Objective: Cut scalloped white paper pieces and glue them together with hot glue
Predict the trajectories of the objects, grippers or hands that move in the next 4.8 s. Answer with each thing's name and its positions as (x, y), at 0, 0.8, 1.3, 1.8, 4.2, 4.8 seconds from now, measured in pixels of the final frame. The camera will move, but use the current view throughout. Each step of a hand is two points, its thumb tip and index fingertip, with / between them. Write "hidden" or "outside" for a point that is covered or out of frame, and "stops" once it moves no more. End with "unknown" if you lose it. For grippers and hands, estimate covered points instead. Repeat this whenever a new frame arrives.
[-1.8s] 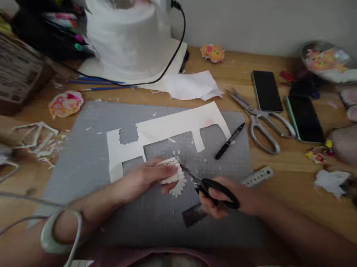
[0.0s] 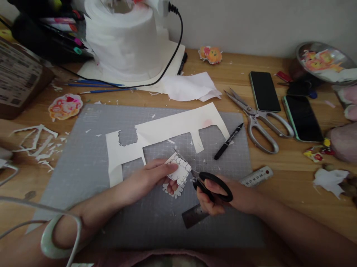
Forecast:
black-handled scissors: (200, 180) (199, 180) (204, 176) (202, 181) (200, 182) (214, 163)
scalloped white paper piece with black outline: (178, 168) (178, 168) (176, 170) hidden (182, 195) (178, 165)
right hand: (205, 178)/(207, 202) (204, 180)/(207, 203) (212, 173)/(213, 201) (216, 182)/(212, 204) (188, 199)/(193, 194) (220, 167)/(215, 191)

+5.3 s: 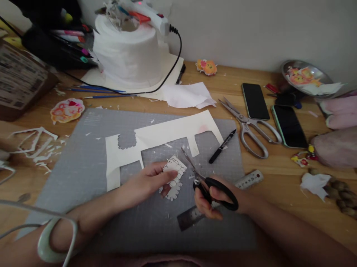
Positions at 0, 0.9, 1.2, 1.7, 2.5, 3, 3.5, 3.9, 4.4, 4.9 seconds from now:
black-handled scissors: (203, 182) (199, 181) (199, 181) (198, 181) (198, 183) (197, 185) (197, 186) (197, 186) (198, 180) (199, 187)
scalloped white paper piece with black outline: (175, 170) (172, 166) (173, 167) (170, 164) (168, 163) (167, 159) (167, 159) (167, 159) (172, 165) (172, 176)
left hand: (180, 173)/(170, 187) (179, 166)/(171, 181) (178, 167)/(171, 183) (175, 164)/(169, 180) (174, 162)/(168, 178) (172, 158)/(167, 171) (171, 157)/(168, 169) (171, 158)/(166, 170) (180, 170)/(171, 183) (179, 179)/(170, 191)
right hand: (210, 188)/(208, 209) (208, 179)/(206, 208) (208, 179)/(206, 208) (206, 181)/(206, 208) (203, 187)/(208, 210) (203, 188)/(209, 211) (202, 188)/(210, 209) (202, 189)/(210, 208) (205, 181)/(208, 207) (209, 190)/(213, 214)

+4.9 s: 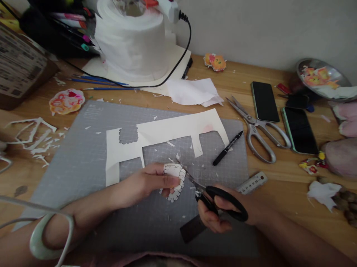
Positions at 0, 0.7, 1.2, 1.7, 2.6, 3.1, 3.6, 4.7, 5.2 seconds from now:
scalloped white paper piece with black outline: (174, 177) (176, 179) (176, 180) (176, 180) (177, 179) (176, 179) (176, 179) (171, 163) (173, 165)
left hand: (182, 180)/(172, 192) (182, 181)/(171, 195) (183, 181)/(170, 196) (185, 181)/(170, 197) (185, 180)/(176, 196) (184, 180)/(186, 195) (183, 180)/(186, 196) (177, 162)/(169, 176) (179, 164)/(172, 180)
right hand: (216, 197)/(217, 220) (210, 195)/(214, 218) (212, 201)/(215, 221) (210, 198)/(212, 221) (208, 200)/(210, 219) (208, 203)/(210, 219) (209, 204)/(211, 219) (205, 197)/(211, 213) (211, 192)/(217, 215)

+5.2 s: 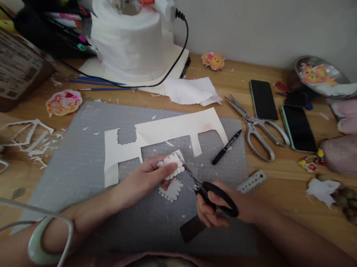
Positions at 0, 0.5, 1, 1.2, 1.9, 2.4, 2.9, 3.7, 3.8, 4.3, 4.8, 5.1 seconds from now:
scalloped white paper piece with black outline: (172, 165) (174, 167) (172, 165) (173, 165) (172, 165) (168, 163) (170, 168) (169, 166) (170, 165) (178, 170) (177, 169) (178, 176)
left hand: (178, 163)/(171, 180) (183, 167)/(174, 183) (179, 163)/(171, 180) (179, 164)/(172, 181) (179, 163)/(172, 180) (175, 161)/(168, 178) (179, 168)/(168, 183) (176, 162)/(168, 180) (174, 159)/(170, 179) (180, 170)/(174, 188) (179, 168)/(173, 187) (179, 174)/(170, 192)
right hand: (209, 191)/(216, 215) (205, 190)/(212, 214) (205, 191)/(213, 213) (205, 192)/(215, 212) (203, 191)/(209, 213) (204, 192)/(212, 212) (206, 194)/(216, 215) (203, 191)/(216, 209) (203, 191)/(215, 209) (204, 187)/(213, 210) (203, 188)/(214, 209) (208, 190)/(216, 212)

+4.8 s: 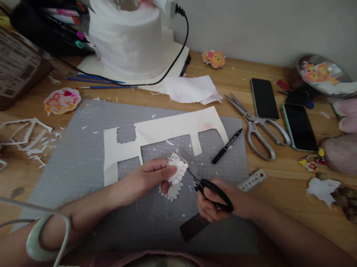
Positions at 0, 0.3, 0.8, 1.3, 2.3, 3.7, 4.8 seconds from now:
scalloped white paper piece with black outline: (177, 168) (178, 175) (171, 172) (170, 174) (179, 172) (169, 176) (168, 160)
left hand: (179, 167)/(173, 186) (179, 173)/(170, 191) (177, 164)/(171, 181) (179, 167)/(168, 183) (179, 167)/(172, 187) (178, 167)/(168, 180) (177, 162)/(171, 178)
right hand: (203, 187)/(214, 208) (208, 189)/(216, 211) (205, 192)/(215, 210) (206, 196)/(217, 214) (203, 189)/(214, 208) (206, 192)/(217, 209) (205, 185)/(213, 207)

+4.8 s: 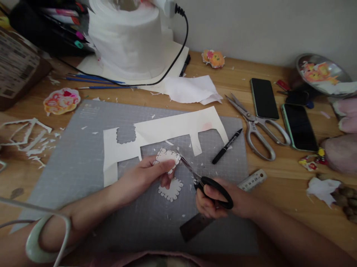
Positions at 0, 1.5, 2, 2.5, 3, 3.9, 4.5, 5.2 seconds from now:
black-handled scissors: (201, 182) (203, 187) (202, 181) (201, 181) (206, 174) (205, 178) (204, 183) (201, 188)
scalloped white paper piece with black outline: (168, 160) (168, 161) (171, 159) (173, 165) (169, 160) (167, 160) (169, 160) (170, 165)
left hand: (177, 162)/(171, 178) (175, 166)/(160, 182) (176, 163)/(166, 179) (182, 170)/(173, 185) (175, 163)/(166, 184) (176, 164)/(170, 173) (179, 165)/(169, 182) (181, 170)/(172, 189)
right hand: (205, 185)/(213, 207) (208, 193)/(217, 209) (207, 187)/(214, 207) (207, 185)/(211, 207) (215, 175)/(217, 203) (214, 179)/(215, 205) (224, 186)/(218, 211) (214, 197)/(215, 212)

